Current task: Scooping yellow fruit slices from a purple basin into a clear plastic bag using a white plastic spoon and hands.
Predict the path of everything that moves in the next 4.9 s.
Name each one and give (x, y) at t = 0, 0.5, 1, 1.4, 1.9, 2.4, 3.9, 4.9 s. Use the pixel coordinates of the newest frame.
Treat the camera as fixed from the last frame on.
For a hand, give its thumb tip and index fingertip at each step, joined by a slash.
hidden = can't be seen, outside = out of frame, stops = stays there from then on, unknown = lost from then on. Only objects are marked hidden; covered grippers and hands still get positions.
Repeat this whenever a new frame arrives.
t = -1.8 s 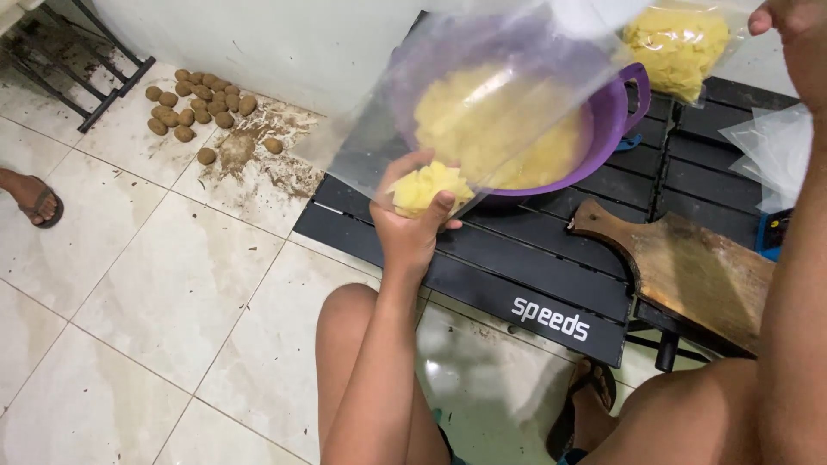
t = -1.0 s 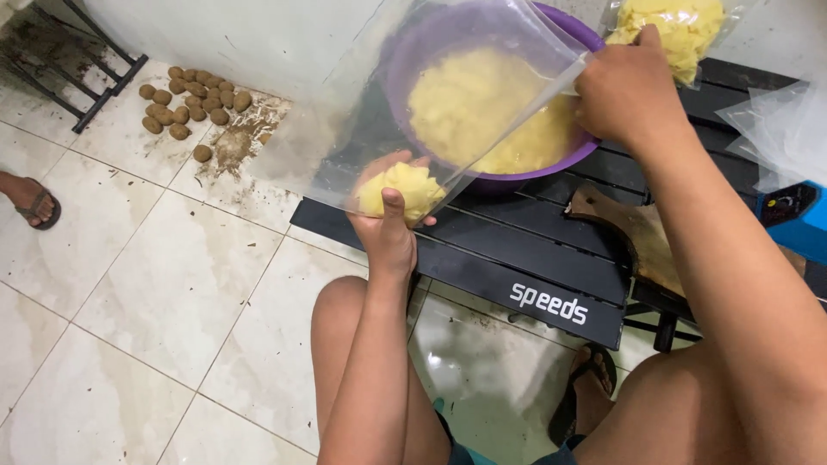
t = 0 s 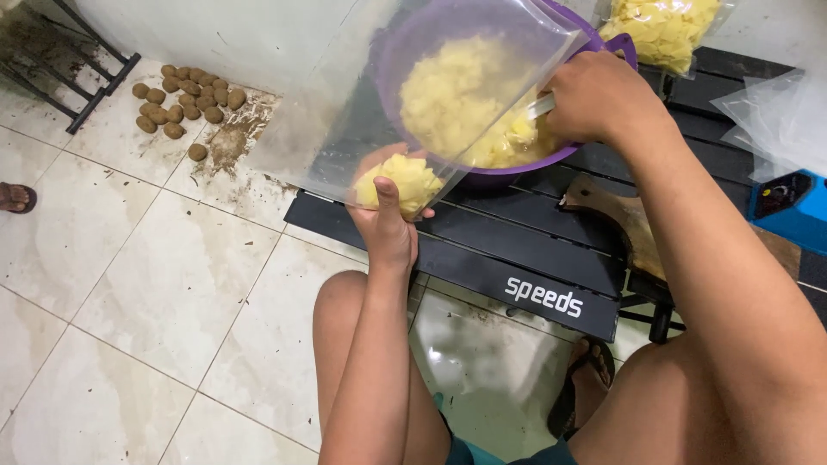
clear plastic bag with yellow slices: (413, 103) (410, 108) (414, 108) (434, 108) (439, 104) (436, 107) (430, 106) (428, 105)
white plastic spoon: (538, 107) (554, 111) (575, 120) (604, 115) (611, 101) (606, 98) (572, 118) (556, 127)
left hand: (380, 178)/(402, 151) (374, 175)/(401, 150) (378, 170)/(404, 149) (360, 181)/(411, 138) (385, 183)/(409, 134) (376, 180)/(405, 136) (367, 180)/(401, 139) (351, 175)/(400, 136)
right hand: (565, 120)/(572, 117) (591, 116)/(563, 94) (640, 120)/(600, 106) (641, 98)/(620, 101) (686, 63)/(643, 80) (701, 56)/(659, 73) (635, 80)/(604, 96) (627, 83)/(600, 99)

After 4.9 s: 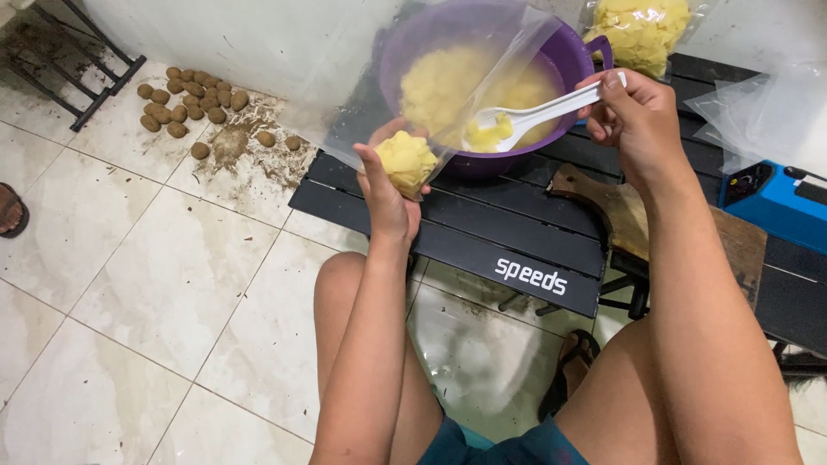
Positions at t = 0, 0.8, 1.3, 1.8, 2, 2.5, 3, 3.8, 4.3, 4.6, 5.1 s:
clear plastic bag with yellow slices: (426, 90) (418, 90) (420, 92) (420, 92) (420, 93) (436, 91) (482, 106) (520, 116) (518, 114) (504, 115) (515, 130)
white plastic spoon: (540, 114) (538, 116) (536, 117) (536, 116) (543, 105) (638, 28) (551, 88) (543, 125) (552, 119) (548, 119) (526, 130)
left hand: (357, 150)/(400, 121) (356, 144)/(395, 120) (358, 145)/(397, 123) (361, 144)/(399, 123) (364, 142)/(400, 123) (380, 139)/(398, 118) (402, 168)/(431, 133) (506, 205)/(473, 159) (475, 187)/(463, 148) (429, 170)/(456, 148) (469, 189)/(464, 160)
right hand: (600, 73)/(578, 88) (599, 78)/(577, 92) (598, 79)/(575, 94) (596, 87)/(577, 95) (614, 81)/(592, 85) (741, 30)/(718, 31) (652, 38)/(625, 43) (627, 56)/(603, 80) (634, 55)/(613, 72) (628, 60)/(610, 75) (592, 68)/(576, 87)

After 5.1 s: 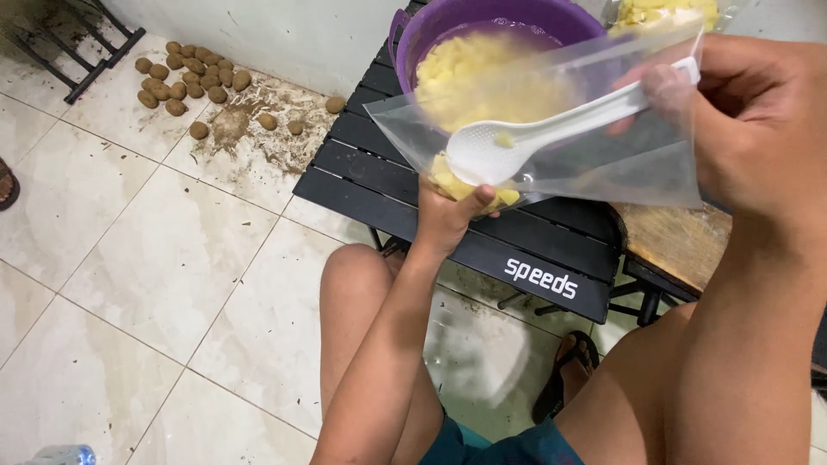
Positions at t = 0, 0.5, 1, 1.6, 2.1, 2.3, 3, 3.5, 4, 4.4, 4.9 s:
clear plastic bag with yellow slices: (543, 127) (551, 119) (546, 112) (531, 101) (556, 107) (562, 105) (500, 87) (425, 24) (435, 1) (441, 14) (445, 22)
white plastic spoon: (562, 127) (557, 126) (590, 121) (607, 98) (620, 120) (625, 116) (596, 45) (614, 26) (580, 39) (554, 48) (544, 88)
left hand: (491, 186)/(485, 155) (517, 210)/(506, 163) (518, 214)/(489, 156) (512, 200)/(487, 143) (516, 228)/(502, 147) (514, 224)/(502, 148) (492, 171)/(465, 120) (430, 95)/(411, 63) (410, 68)/(409, 46) (399, 68)/(409, 51) (413, 78)/(438, 84)
right hand: (644, 63)/(621, 84) (627, 99)/(609, 103) (674, 87)/(645, 94) (717, 50)/(687, 55) (728, 71)/(712, 74) (739, 66)/(718, 72) (753, 19)/(726, 38) outside (597, 48)/(597, 40) (576, 63)/(577, 70) (583, 70)/(576, 78)

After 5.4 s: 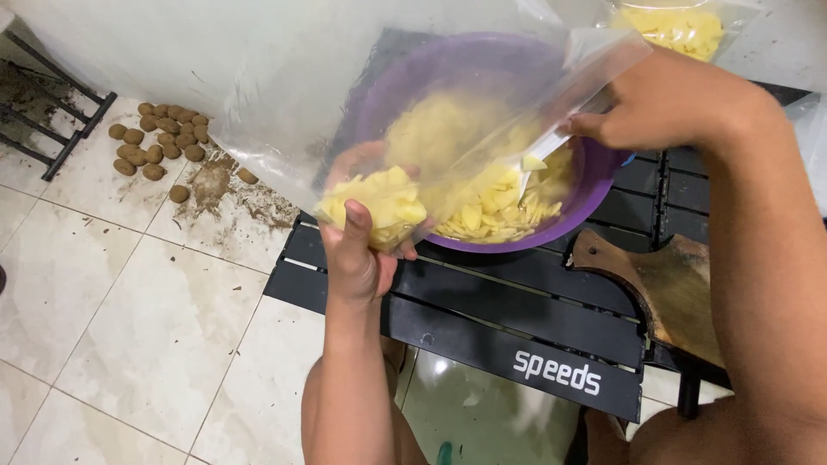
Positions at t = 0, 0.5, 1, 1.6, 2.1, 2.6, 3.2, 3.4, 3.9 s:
clear plastic bag with yellow slices: (394, 129) (392, 123) (397, 118) (377, 121) (361, 124) (406, 130) (411, 147) (407, 137) (406, 145)
white plastic spoon: (549, 142) (566, 145) (585, 159) (567, 169) (585, 168) (609, 152) (623, 153) (622, 147) (591, 162)
left hand: (355, 205)/(379, 162) (347, 195)/(371, 141) (354, 195)/(388, 159) (340, 205)/(360, 159) (327, 223)/(345, 182) (363, 224)/(387, 169) (361, 248)/(378, 177) (358, 244)/(380, 173) (347, 258)/(379, 178)
right hand: (569, 125)/(608, 133) (585, 121)/(582, 131) (637, 118)/(618, 137) (615, 140)/(596, 148) (648, 134)/(631, 139) (681, 121)/(655, 139) (706, 107)/(670, 128) (709, 99)/(669, 123) (670, 119)/(641, 137)

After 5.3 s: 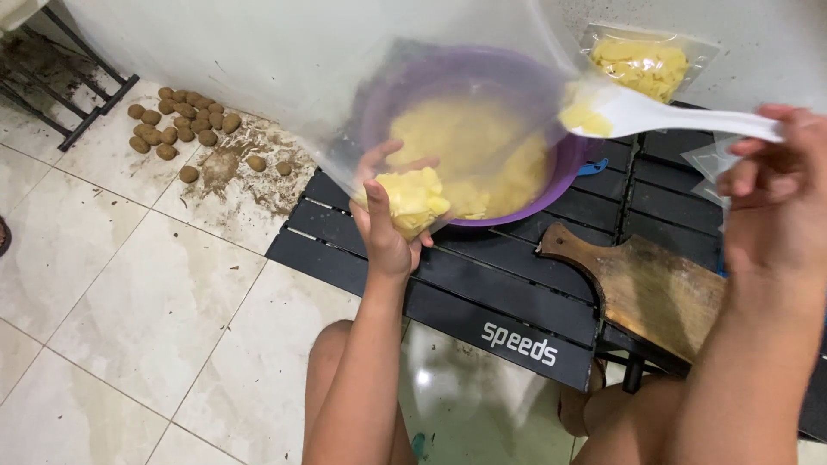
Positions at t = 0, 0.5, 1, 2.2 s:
clear plastic bag with yellow slices: (433, 110) (500, 136) (585, 174) (604, 217)
white plastic spoon: (665, 116) hidden hidden (625, 216)
left hand: (373, 181)/(397, 147) (400, 195)/(432, 160) (466, 236)/(496, 192) (499, 262)/(508, 219)

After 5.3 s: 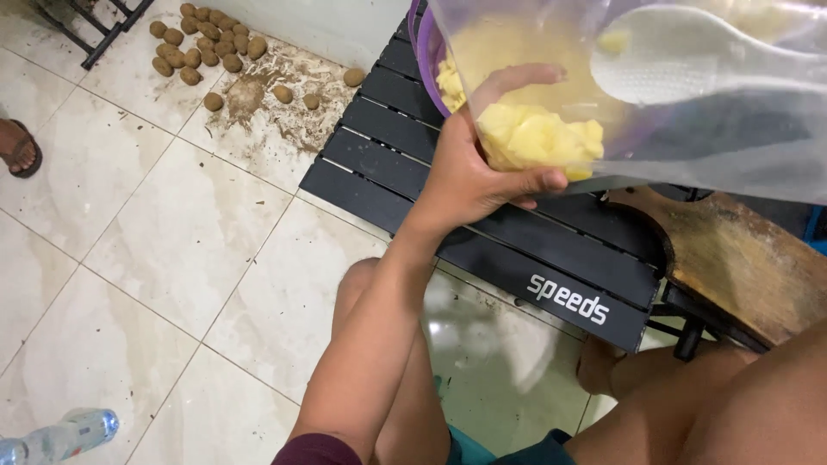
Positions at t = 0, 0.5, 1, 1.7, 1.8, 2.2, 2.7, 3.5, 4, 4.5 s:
clear plastic bag with yellow slices: (620, 97) (564, 78) (415, 40) (460, 27) (456, 26) (408, 23) (402, 17) (465, 21) (433, 25) (454, 24)
white plastic spoon: hidden hidden (720, 44) (621, 67) (607, 70) (550, 83) (627, 117) (600, 126) (606, 114) (609, 107)
left hand: (569, 177)/(554, 79) (460, 120)/(449, 66) (355, 73)/(373, 63) (318, 83)/(423, 36) (315, 87)/(429, 48) (281, 82)/(370, 38) (289, 102)/(399, 78) (354, 98)/(438, 76) (320, 103)/(410, 79) (346, 98)/(430, 71)

